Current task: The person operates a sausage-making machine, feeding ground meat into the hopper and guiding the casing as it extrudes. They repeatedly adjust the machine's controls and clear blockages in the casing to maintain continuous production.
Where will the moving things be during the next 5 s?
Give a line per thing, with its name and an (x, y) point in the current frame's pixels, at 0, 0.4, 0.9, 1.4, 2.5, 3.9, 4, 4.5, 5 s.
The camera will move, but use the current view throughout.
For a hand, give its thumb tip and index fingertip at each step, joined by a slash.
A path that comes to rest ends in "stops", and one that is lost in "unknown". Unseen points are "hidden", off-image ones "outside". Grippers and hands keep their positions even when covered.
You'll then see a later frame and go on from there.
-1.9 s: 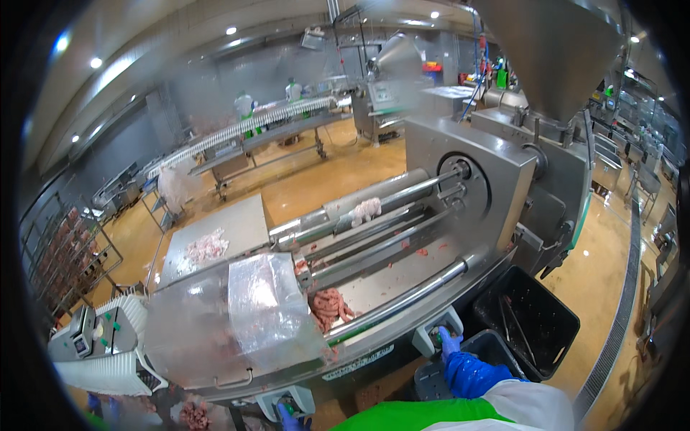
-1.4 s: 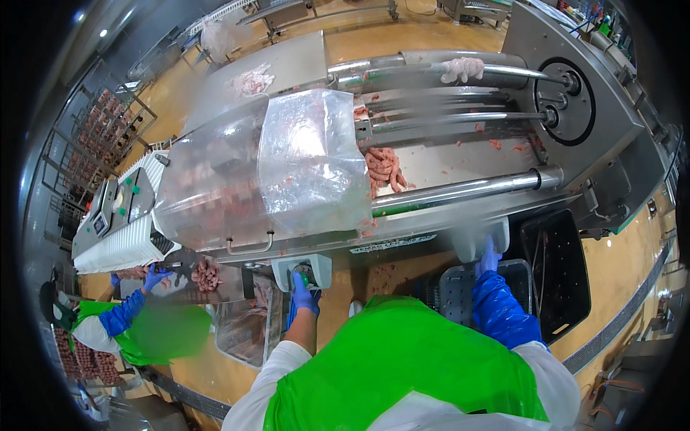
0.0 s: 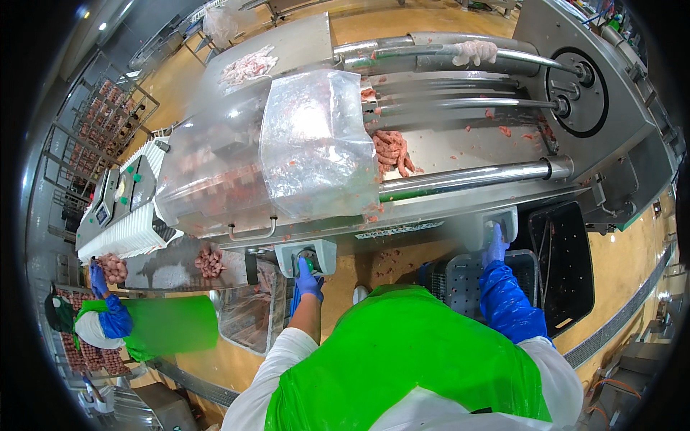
left hand: (301, 258)/(307, 261) (302, 258)/(307, 261) (300, 258)/(308, 261) (302, 258)/(306, 260) (303, 260)/(309, 265) (316, 254)/(308, 261) (315, 254)/(307, 257) (308, 259)/(307, 262) (305, 259)/(305, 261)

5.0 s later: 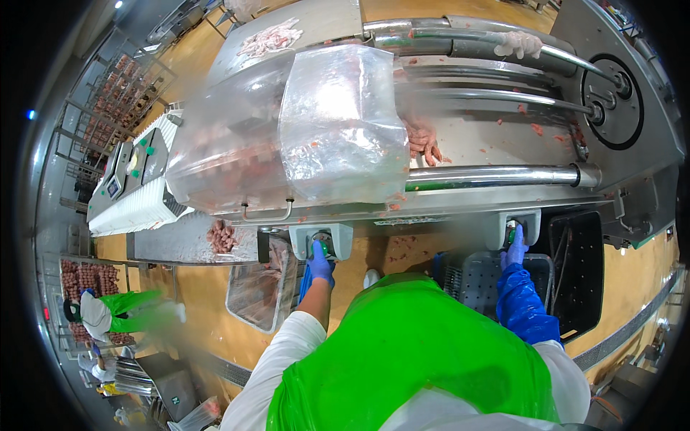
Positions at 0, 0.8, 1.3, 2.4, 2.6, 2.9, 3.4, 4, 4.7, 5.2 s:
pile of pink sausage meat: (422, 143) (422, 143) (422, 143) (422, 143) (422, 143) (422, 143) (423, 150) (424, 157) (428, 146) (447, 147)
left hand: (316, 242)/(316, 243) (316, 239)/(325, 234) (322, 231)/(329, 235) (319, 248)/(322, 252) (319, 249)/(327, 250) (297, 302)/(293, 297) (272, 347)/(274, 350) (274, 331)/(272, 328) (430, 136)/(406, 131) (453, 154)/(441, 131)
right hand: (521, 225)/(524, 234) (509, 223)/(519, 233) (503, 224)/(514, 234) (513, 226)/(520, 232) (516, 226)/(526, 236) (469, 165)/(473, 153) (399, 121)/(397, 119) (406, 167)/(406, 157) (437, 165)/(430, 120) (445, 140)/(440, 120)

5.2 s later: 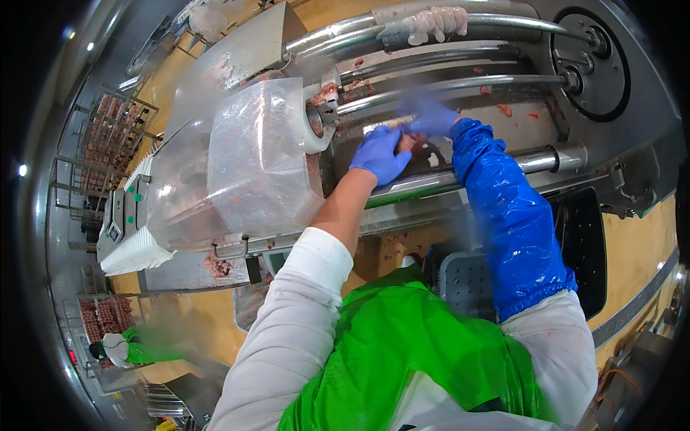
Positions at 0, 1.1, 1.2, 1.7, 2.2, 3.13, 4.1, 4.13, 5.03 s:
pile of pink sausage meat: (408, 142) (420, 169) (410, 188) (277, 316) (240, 368) (273, 300) stops
left hand: (412, 150)/(397, 126) (338, 186)/(373, 170) (315, 215)/(354, 192) (234, 344)/(238, 335) (221, 394)/(212, 383) (272, 352)/(268, 361) (277, 360)/(275, 358) (277, 358)/(276, 356) (270, 349)/(266, 338)
right hand: (402, 135)/(398, 113) (428, 172)/(405, 142) (388, 213)/(385, 164) (253, 363)/(231, 355) (231, 328)/(228, 329) (438, 230)/(441, 223) (361, 233)/(357, 218) (363, 234)/(358, 220) (261, 318)/(279, 308)

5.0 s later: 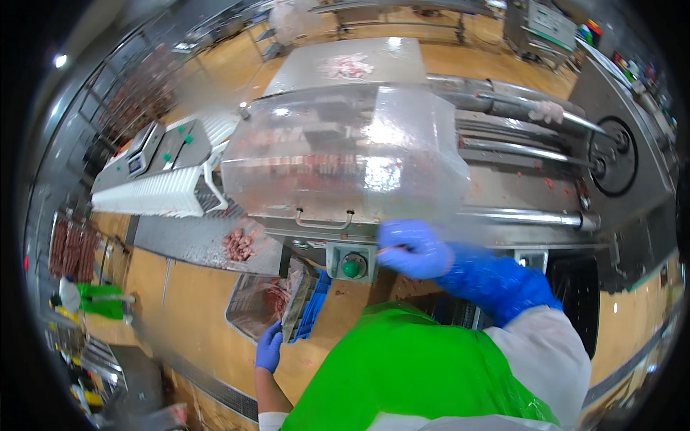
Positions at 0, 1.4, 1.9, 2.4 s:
bunched white sausage casing: (547, 111) (525, 105) (481, 96) (487, 95)
left hand: (278, 337)/(277, 326) (215, 249)/(224, 234) (440, 81)/(439, 85) (482, 81)/(495, 90)
right hand: (376, 262)/(391, 260) (527, 100)/(530, 105) (516, 90)/(497, 97) (511, 95)/(492, 90)

